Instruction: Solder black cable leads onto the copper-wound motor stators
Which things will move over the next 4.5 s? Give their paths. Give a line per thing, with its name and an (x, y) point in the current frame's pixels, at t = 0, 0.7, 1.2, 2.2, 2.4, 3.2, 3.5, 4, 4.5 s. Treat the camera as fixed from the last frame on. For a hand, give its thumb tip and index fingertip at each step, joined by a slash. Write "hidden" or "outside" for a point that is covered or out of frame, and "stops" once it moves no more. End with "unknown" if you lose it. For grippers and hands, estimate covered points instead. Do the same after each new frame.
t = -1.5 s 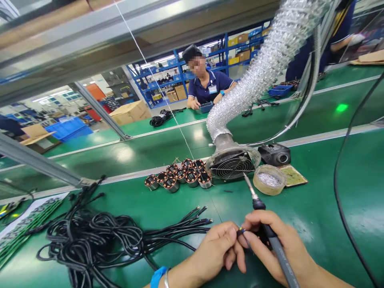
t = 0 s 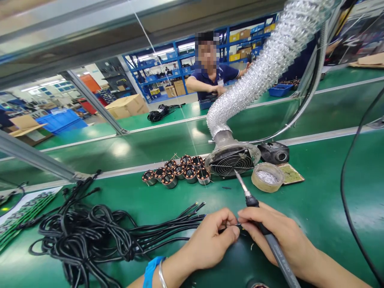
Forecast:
soldering iron: (268, 232) (315, 231) (315, 226) (315, 243) (316, 244) (314, 242) (314, 241) (292, 236) (280, 240)
black cable: (235, 226) (235, 215) (234, 216) (235, 216) (235, 216) (235, 215) (236, 216) (238, 219) (238, 218)
left hand: (241, 228)/(235, 233) (239, 213)/(237, 219) (240, 212)/(237, 221) (240, 212)/(239, 222) (241, 212)/(239, 222) (241, 212)/(238, 222) (241, 212)/(238, 221) (243, 216)/(238, 227) (246, 216)/(238, 225)
right hand: (248, 224)/(239, 219) (288, 219)/(278, 210) (288, 215)/(281, 212) (290, 232)/(281, 224) (291, 235)/(281, 227) (292, 232)/(281, 224) (292, 232)/(283, 225) (264, 217)/(253, 208) (256, 221)/(244, 216)

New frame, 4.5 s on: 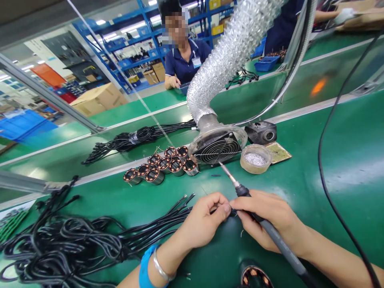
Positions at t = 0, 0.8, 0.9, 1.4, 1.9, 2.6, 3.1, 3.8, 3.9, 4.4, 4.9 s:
soldering iron: (268, 226) (267, 219) (267, 218) (293, 222) (313, 221) (307, 241) (312, 242) (270, 227) (268, 229) (272, 235) (269, 229)
right hand: (244, 209)/(231, 207) (244, 207)/(237, 195) (247, 203)/(240, 194) (265, 205)/(253, 188) (285, 209)/(276, 207) (284, 232)/(271, 223) (290, 235)/(274, 223) (247, 209)/(237, 207) (245, 210)/(234, 210) (249, 216)/(237, 215) (250, 226)/(240, 216)

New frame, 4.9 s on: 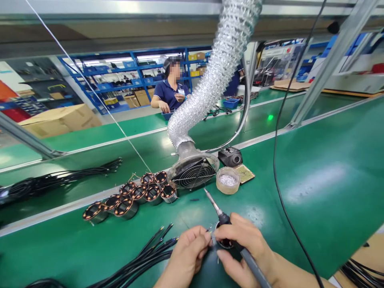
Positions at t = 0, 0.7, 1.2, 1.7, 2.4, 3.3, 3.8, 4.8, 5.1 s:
soldering iron: (240, 247) (241, 245) (247, 243) (239, 253) (280, 257) (277, 278) (280, 272) (282, 271) (281, 260)
right hand: (226, 249)/(215, 239) (225, 234)/(218, 227) (228, 233)/(219, 226) (225, 236)/(213, 234) (257, 251)/(248, 244) (258, 270)/(246, 264) (262, 266)/(251, 259) (263, 265)/(251, 254) (258, 247)/(249, 234)

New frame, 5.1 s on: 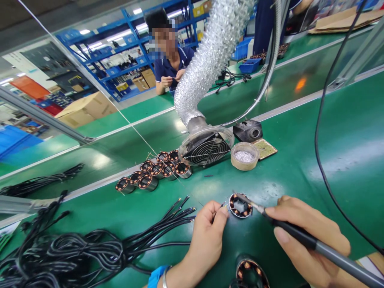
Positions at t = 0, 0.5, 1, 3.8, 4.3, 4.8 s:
soldering iron: (307, 239) (284, 209) (249, 215) hidden hidden (165, 190)
black cable: (221, 208) (220, 208) (214, 210) outside outside outside
copper-wound stator: (241, 206) (241, 206) (241, 206) hidden hidden (124, 226)
copper-wound stator: (251, 272) (251, 272) (251, 272) hidden hidden (130, 245)
left hand: (228, 204)/(225, 220) (228, 204)/(225, 219) (230, 211)/(220, 214) outside outside outside
right hand: (278, 223)/(268, 211) (257, 192)/(251, 189) (237, 207)/(229, 210) unknown

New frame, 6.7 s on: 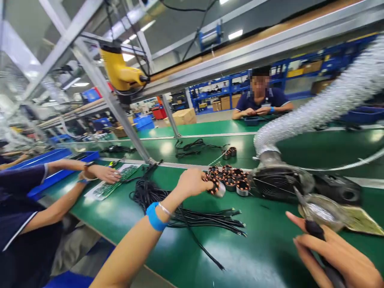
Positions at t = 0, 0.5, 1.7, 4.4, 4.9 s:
soldering iron: (267, 211) (312, 258) (303, 272) (317, 262) (316, 260)
copper-wound stator: (208, 181) (255, 214) (253, 211) stops
copper-wound stator: (217, 188) (273, 228) (287, 269) (292, 258) (296, 252)
left hand: (212, 184)/(205, 188) (260, 223)/(254, 220) (263, 242)/(260, 250) (271, 251)/(256, 249) (269, 240)/(265, 251)

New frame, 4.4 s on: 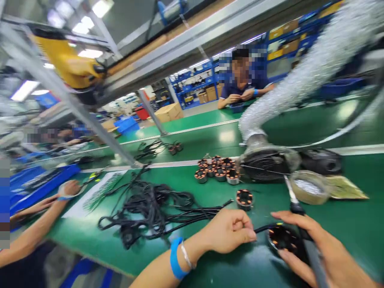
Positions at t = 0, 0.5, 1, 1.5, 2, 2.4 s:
soldering iron: (307, 238) (306, 238) (289, 220) (296, 225) (280, 232) (293, 229)
copper-wound stator: (283, 240) (286, 235) (279, 225) stops
black cable: (262, 229) (264, 232) (259, 223) (264, 226) (255, 219) (260, 221)
left hand: (262, 238)/(249, 237) (260, 225)/(257, 237) (256, 222)/(256, 238) (262, 226)/(257, 239) (254, 213)/(251, 222) (258, 220)/(253, 228)
right hand: (283, 247)/(279, 221) (280, 230)/(279, 222) (263, 219)/(265, 205) (272, 226)/(274, 214) (262, 233)/(262, 224) (266, 222)/(269, 211)

